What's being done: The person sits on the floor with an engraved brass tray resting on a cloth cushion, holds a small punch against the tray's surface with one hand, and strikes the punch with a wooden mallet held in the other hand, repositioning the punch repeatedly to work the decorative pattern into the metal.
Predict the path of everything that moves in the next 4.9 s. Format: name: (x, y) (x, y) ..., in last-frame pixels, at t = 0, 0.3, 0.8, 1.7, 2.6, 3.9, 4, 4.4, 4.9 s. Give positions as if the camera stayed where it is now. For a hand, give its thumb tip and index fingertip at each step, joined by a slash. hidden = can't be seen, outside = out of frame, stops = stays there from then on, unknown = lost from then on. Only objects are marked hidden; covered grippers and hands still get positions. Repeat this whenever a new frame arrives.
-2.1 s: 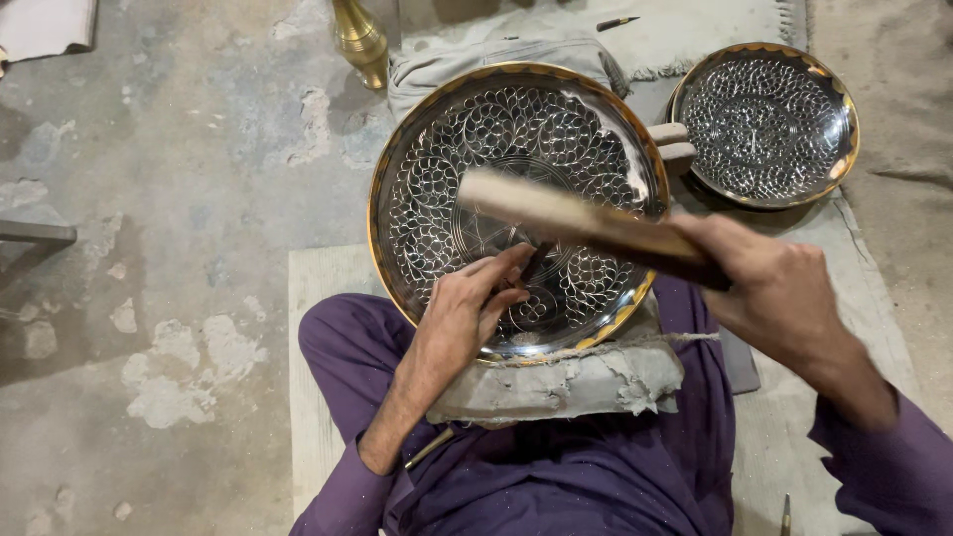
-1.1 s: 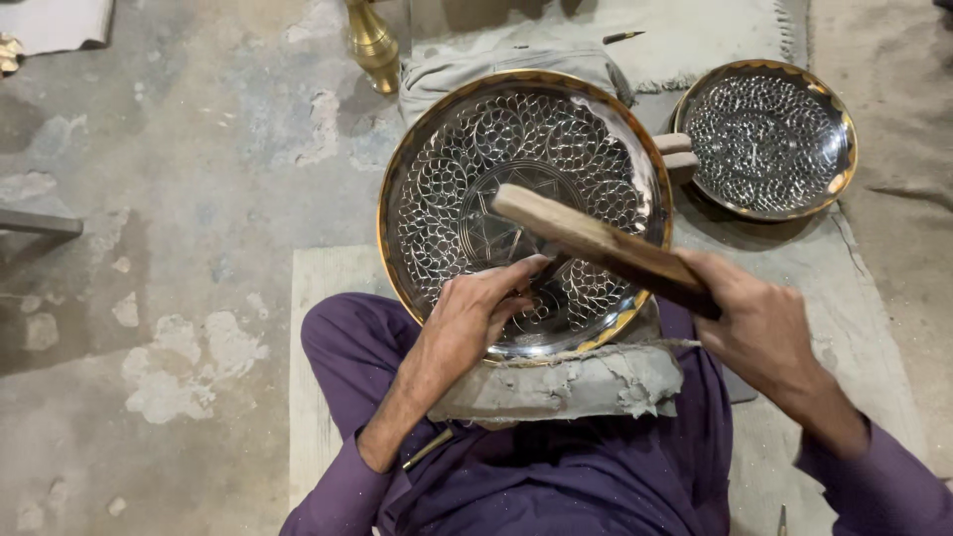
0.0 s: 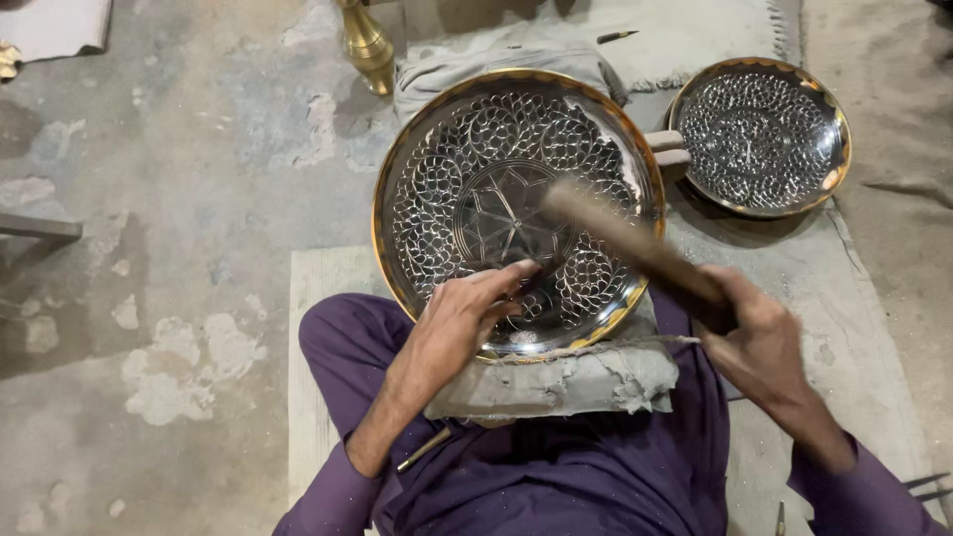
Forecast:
long wooden mallet: (663, 268) (639, 201) (571, 220) (625, 233) (628, 259) (658, 317) (706, 314) (655, 331) (653, 263)
small dark metal punch: (529, 281) (509, 272) (476, 274) (519, 270) (530, 276) (545, 283) (549, 289) (551, 303) (514, 281)
left hand: (518, 308)/(534, 257) (504, 303)/(499, 251) (491, 303)/(468, 257) (520, 304)/(512, 245) (524, 310)/(525, 255) (522, 314)/(549, 265) (520, 318)/(551, 269) (521, 325)/(558, 282) (509, 310)/(510, 256)
right hand: (699, 315)/(700, 268) (667, 265)/(670, 206) (631, 231)/(583, 191) (672, 282)/(655, 211) (697, 299)/(670, 246) (695, 379)/(694, 317) (707, 367)/(725, 305) (686, 384)/(691, 332) (694, 324)/(669, 249)

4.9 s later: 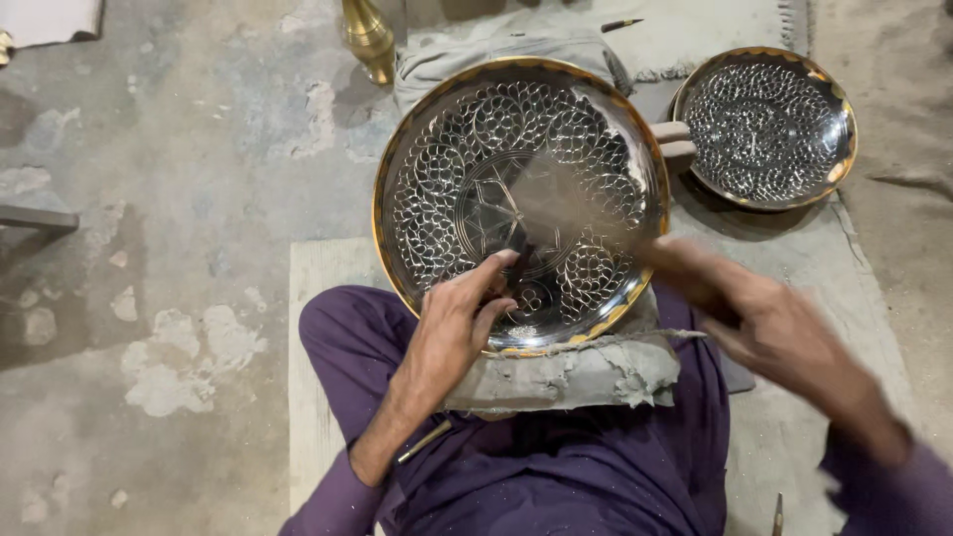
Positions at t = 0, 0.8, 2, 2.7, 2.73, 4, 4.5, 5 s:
long wooden mallet: (655, 256) (619, 243) (681, 361) (700, 393) (720, 394) (616, 215) (653, 260) (670, 310)
small dark metal punch: (515, 274) (494, 270) (550, 305) (553, 314) (551, 311) (482, 273) (541, 281) (537, 294)
left hand: (510, 303)/(511, 249) (508, 306)/(489, 254) (521, 330)/(562, 285) (522, 336)/(562, 299) (523, 331)/(560, 291) (494, 305)/(476, 261) (524, 316)/(539, 265) (525, 322)/(545, 270)
right hand: (696, 318)/(671, 242) (686, 267)/(639, 217) (705, 419)/(718, 354) (697, 453)/(720, 394) (694, 446)/(717, 389) (651, 253)/(619, 185) (687, 312)/(674, 235) (703, 362)/(696, 294)

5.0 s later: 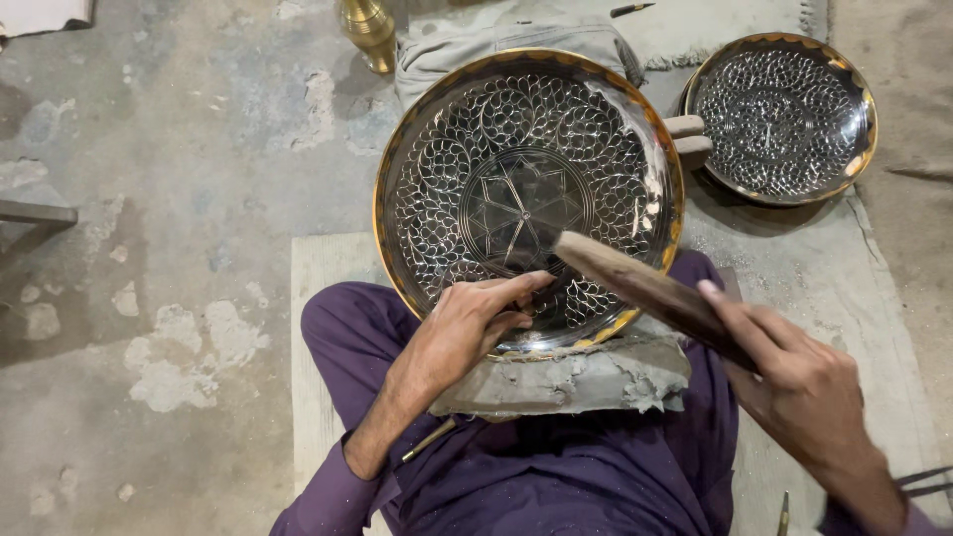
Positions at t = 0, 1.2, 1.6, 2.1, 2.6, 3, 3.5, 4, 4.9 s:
long wooden mallet: (677, 308) (817, 347) (725, 204) (687, 208) (671, 220) (623, 182) (594, 175) (650, 198) (609, 169)
small dark metal punch: (542, 293) (477, 262) (502, 267) (512, 266) (513, 272) (503, 270) (489, 277) stops
left hand: (529, 321)/(550, 269) (500, 299)/(465, 240) (517, 301)/(496, 249) (517, 301)/(504, 246) (510, 300)/(505, 250) (506, 301)/(491, 252) (501, 305)/(476, 259) (512, 299)/(485, 255) (509, 303)/(485, 259)
right hand: (710, 361)/(705, 292) (725, 356)/(763, 313) (699, 315)/(710, 259) (695, 270)/(701, 186) (704, 253)/(667, 180) (672, 234)/(635, 167) (658, 212)/(602, 159) (672, 224)/(618, 166) (664, 221)/(620, 161)

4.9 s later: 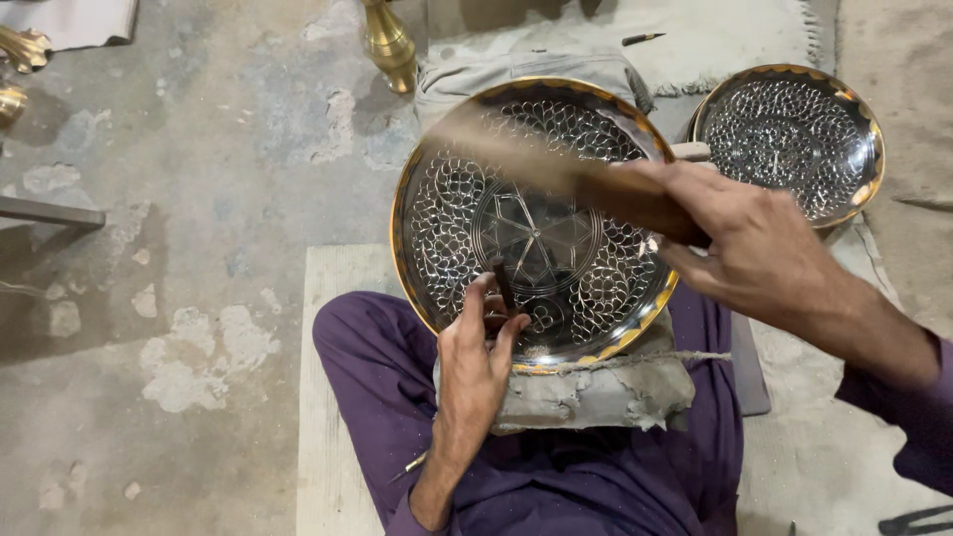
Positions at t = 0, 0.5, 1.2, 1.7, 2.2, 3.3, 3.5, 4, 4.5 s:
long wooden mallet: (618, 191) (660, 232) (753, 373) (714, 308) (657, 241) (751, 327) (741, 391) (723, 417) (717, 316)
small dark metal punch: (505, 290) (526, 284) (563, 321) (497, 292) (498, 296) (559, 308) (571, 321) (536, 294) (542, 290)
left hand: (517, 318)/(494, 274) (528, 317)/(519, 267) (540, 345)/(584, 303) (516, 320)/(492, 273) (517, 323)/(489, 274) (545, 340)/(570, 287) (539, 348)/(586, 300) (531, 318)/(545, 270) (532, 327)/(541, 272)
right hand: (671, 242)/(629, 183) (686, 283)/(660, 214) (724, 395)/(743, 343) (723, 357)/(730, 285) (678, 263)/(631, 208) (722, 397)/(738, 318) (722, 438)/(747, 371) (719, 463)/(742, 398) (735, 375)/(743, 301)

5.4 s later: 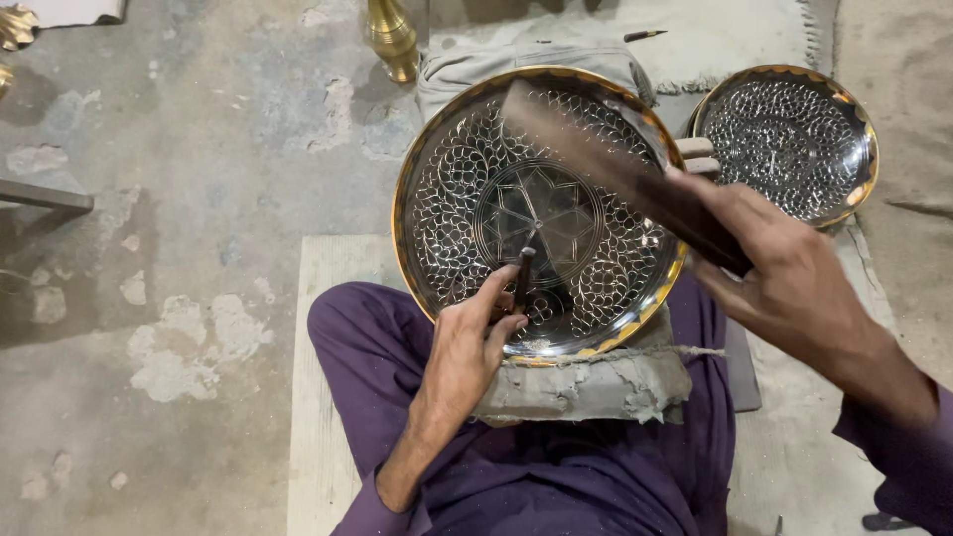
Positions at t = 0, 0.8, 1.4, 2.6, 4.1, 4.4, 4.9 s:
long wooden mallet: (663, 201) (699, 263) (665, 222) (622, 197) (664, 225) (671, 244) (717, 314)
small dark metal punch: (523, 280) (539, 286) (514, 283) (499, 291) (516, 289) (539, 285) (565, 311)
left hand: (518, 315)/(512, 264) (534, 321)/(531, 267) (523, 316)/(506, 266) (521, 315)/(491, 272) (533, 320)/(508, 274) (537, 322)/(530, 270) (555, 335)/(584, 289)
right hand: (692, 261)/(672, 195) (709, 296)/(679, 231) (688, 251)/(651, 195) (659, 221)/(617, 164) (680, 245)/(631, 193) (686, 273)/(658, 210) (716, 349)/(729, 301)

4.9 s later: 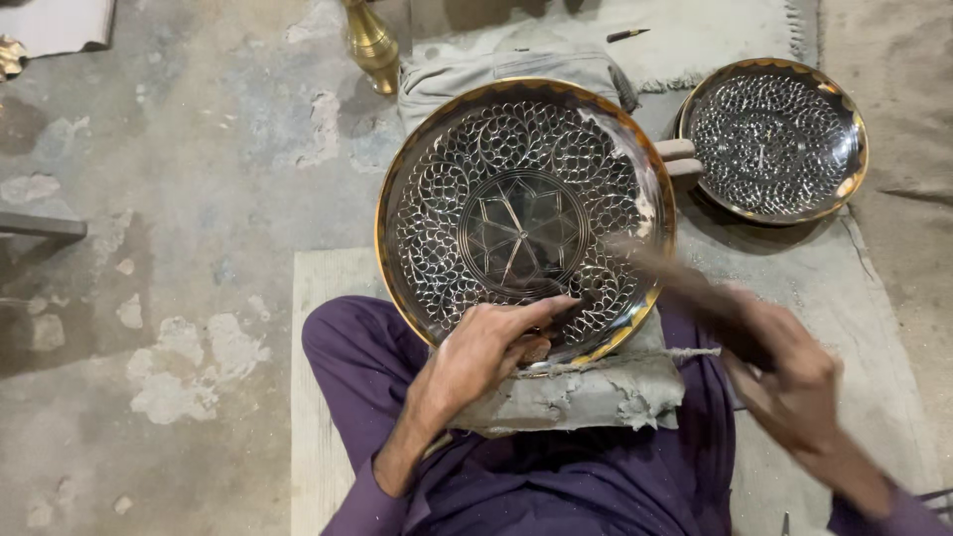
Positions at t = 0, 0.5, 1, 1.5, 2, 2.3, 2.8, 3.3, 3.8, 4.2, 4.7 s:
long wooden mallet: (712, 313) (711, 336) (708, 262) (607, 206) (600, 206) (654, 222) (659, 224) (673, 228) (702, 269) (727, 291) (708, 317)
small dark metal punch: (557, 317) (544, 307) (506, 294) (500, 300) (494, 309) (495, 312) (495, 317) (509, 305) (535, 299) (556, 300) (565, 313)
left hand: (549, 342)/(575, 294) (525, 330)/(560, 283) (521, 324)/(493, 275) (519, 329)/(490, 282) (521, 331)/(483, 294) (524, 329)/(483, 290) (523, 332)/(488, 300) (527, 328)/(499, 284) (537, 330)/(527, 281) (549, 337)/(550, 280) (551, 343)/(569, 288)
right hand: (713, 347)/(723, 300) (730, 369)/(737, 313) (724, 292)/(708, 230) (657, 235)/(599, 182) (648, 233)/(583, 185) (663, 226)/(604, 201) (650, 233)/(581, 206) (668, 242)/(624, 203) (710, 302)/(685, 233) (743, 342)/(740, 264) (719, 360)/(729, 287)

